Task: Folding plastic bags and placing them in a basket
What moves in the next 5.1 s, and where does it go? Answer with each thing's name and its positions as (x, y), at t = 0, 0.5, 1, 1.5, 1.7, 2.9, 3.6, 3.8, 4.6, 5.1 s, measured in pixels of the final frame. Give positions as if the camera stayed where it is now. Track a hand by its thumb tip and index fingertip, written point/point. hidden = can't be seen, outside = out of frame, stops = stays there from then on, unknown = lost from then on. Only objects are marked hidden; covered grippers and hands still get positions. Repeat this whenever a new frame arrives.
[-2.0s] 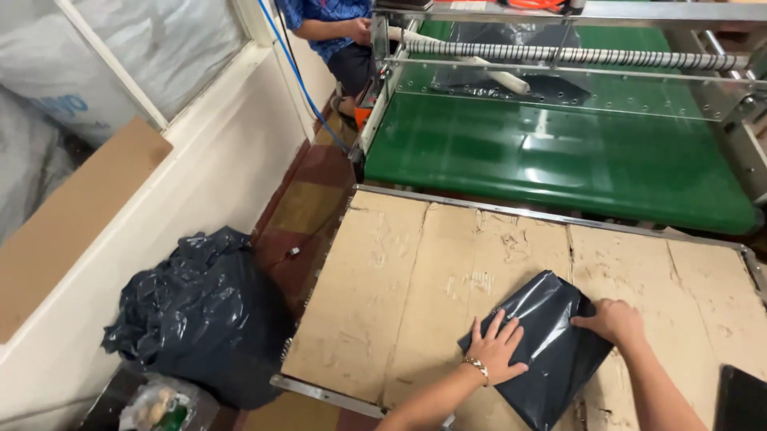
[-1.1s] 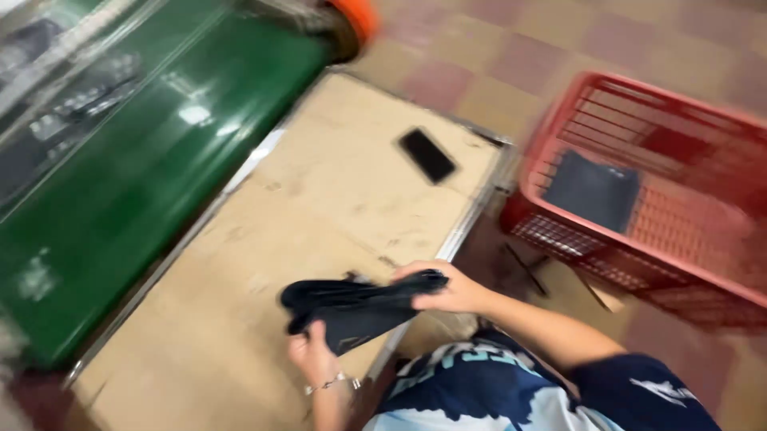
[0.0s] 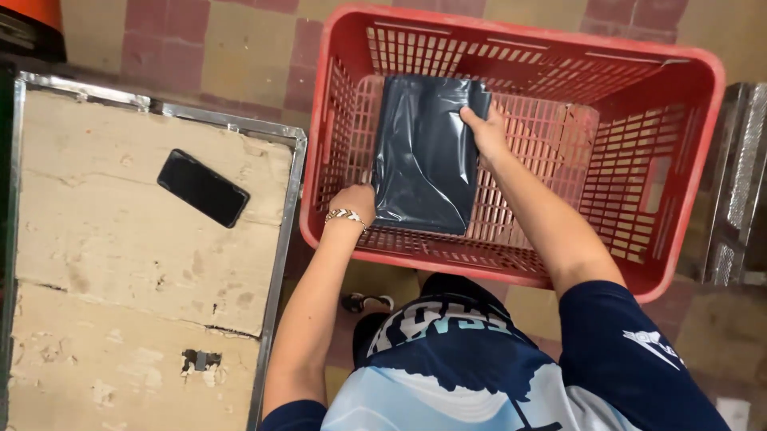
black plastic bag bundle: (425, 153) (429, 164) (420, 167) (316, 289) hidden hidden hidden hidden hidden hidden
left hand: (371, 203)/(367, 203) (383, 238)/(389, 231) (280, 337)/(290, 335) (211, 430)/(217, 424) outside outside outside outside outside outside/(14, 424)
right hand: (460, 106)/(468, 102) (459, 122)/(466, 117) (451, 137)/(488, 116) (199, 268)/(191, 241) (148, 345)/(135, 330) (158, 345)/(123, 318) (151, 347)/(107, 321) (154, 342)/(110, 318) (151, 346)/(117, 321) (146, 337)/(122, 317)

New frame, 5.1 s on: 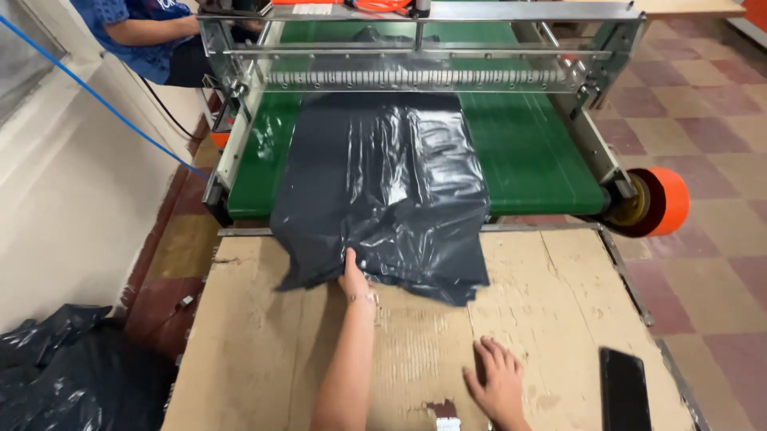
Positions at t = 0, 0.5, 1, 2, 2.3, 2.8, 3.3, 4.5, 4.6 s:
black plastic bag bundle: (381, 180) (367, 318) (373, 297) (387, 348) (390, 351) (385, 332) (389, 336) (380, 373) (381, 368)
left hand: (351, 249)/(349, 260) outside (316, 214)/(301, 182) outside (357, 359)/(343, 335) (407, 314)/(398, 284) (395, 304)/(393, 280) (346, 301)/(329, 274) (377, 317)/(368, 284)
right hand: (464, 368)/(475, 341) (486, 359)/(490, 348) (524, 306)/(522, 284) outside/(546, 417) (497, 330)/(512, 307) (456, 249)/(483, 233) (463, 238)/(484, 259) (421, 304)/(415, 287) (385, 319)/(389, 285)

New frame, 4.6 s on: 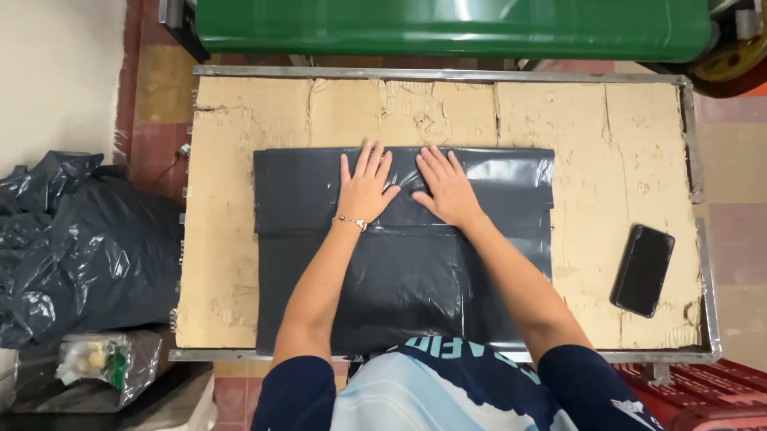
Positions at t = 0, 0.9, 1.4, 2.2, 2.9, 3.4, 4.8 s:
black plastic bag bundle: (404, 245) (408, 200) (408, 221) (408, 229) (402, 222) (405, 220) (428, 273)
left hand: (399, 190)/(390, 153) (276, 108)/(270, 102) (275, 224)/(275, 221) (414, 269)/(406, 235) (397, 252)/(381, 214) (403, 217)/(393, 185) (412, 281)/(405, 280)
right hand: (409, 195)/(416, 156) (543, 108)/(546, 101) (538, 234)/(536, 225) (416, 260)/(419, 226) (410, 245)/(424, 208) (432, 203)/(444, 173) (407, 335)/(394, 312)

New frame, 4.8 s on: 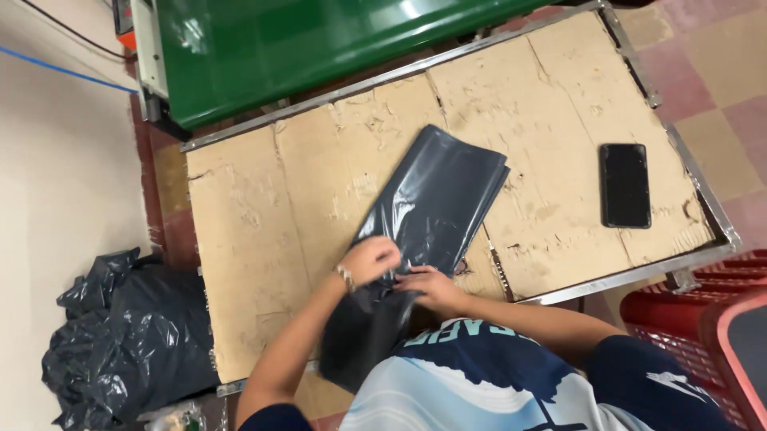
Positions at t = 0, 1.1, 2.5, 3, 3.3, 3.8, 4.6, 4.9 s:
black plastic bag bundle: (413, 245) (434, 207) (467, 215) (723, 323) outside (734, 354) outside outside
left hand: (401, 257)/(398, 260) (371, 218)/(373, 223) (454, 199)/(449, 190) (658, 305)/(661, 267) outside outside (608, 335)/(612, 308) (497, 325)/(500, 300)
right hand: (409, 306)/(396, 291) (477, 225)/(486, 233) (497, 271)/(549, 240) outside outside outside outside (626, 292)/(626, 260)

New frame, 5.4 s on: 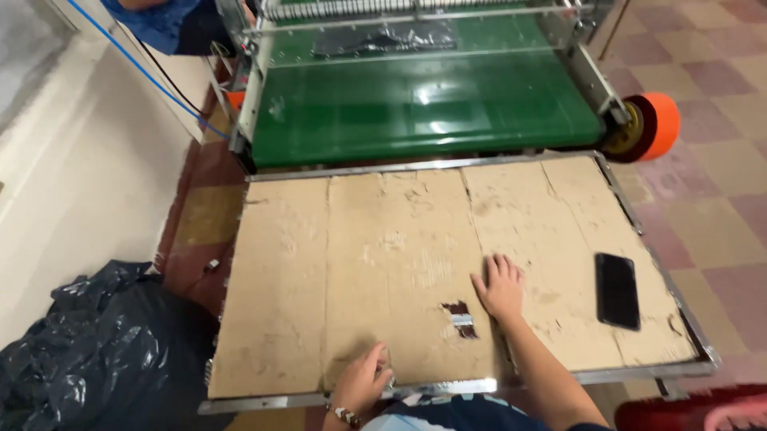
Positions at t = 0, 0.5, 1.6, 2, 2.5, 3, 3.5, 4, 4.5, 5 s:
black plastic bag bundle: (383, 36) (383, 36) (383, 36) (383, 36) (383, 36) (383, 36) (394, 119) (372, 181) (375, 249) (387, 230)
left hand: (390, 372)/(386, 345) (352, 285)/(351, 283) (347, 284)/(347, 288) (346, 284)/(345, 287) (370, 236)/(369, 237) (359, 176)/(376, 183) (337, 171)/(355, 171) (330, 254)/(333, 244) (244, 140)/(253, 126) (293, 305)/(277, 324)
right hand: (472, 273)/(487, 255) (473, 278)/(488, 258) (472, 274)/(488, 256) (471, 276)/(485, 259) (471, 279)/(485, 261) (471, 280)/(487, 259) (470, 280)/(487, 260) (486, 249)/(517, 220) (513, 318)/(501, 313) (501, 275)/(504, 280)

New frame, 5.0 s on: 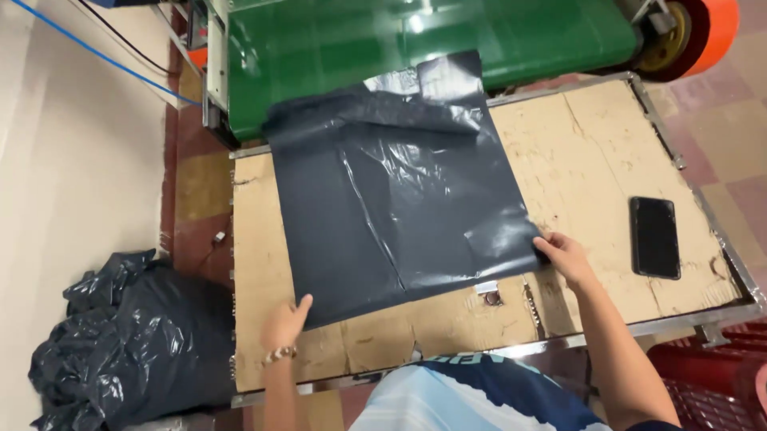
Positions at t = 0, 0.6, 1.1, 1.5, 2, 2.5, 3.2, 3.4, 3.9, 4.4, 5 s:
black plastic bag bundle: (401, 198) (412, 224) (411, 223) (411, 223) (411, 223) (419, 227) (423, 254) (418, 256) (421, 254) (416, 253) (417, 258)
left hand: (315, 298)/(302, 317) (317, 354)/(309, 363) (365, 324)/(346, 295) (368, 247)/(354, 217) (396, 207)/(391, 180) (329, 156)/(354, 162) (329, 200)/(314, 185) (368, 203)/(355, 178) (302, 196)/(299, 188) (292, 272)/(296, 275) (344, 328)/(334, 319)
right hand: (534, 238)/(537, 243) (563, 291)/(567, 293) (492, 290)/(489, 252) (454, 216)/(458, 183) (465, 120)/(494, 100) (475, 118)/(487, 110) (508, 172)/(489, 155) (442, 193)/(439, 162) (488, 151)/(493, 142) (538, 218)/(544, 218) (529, 288)/(529, 267)

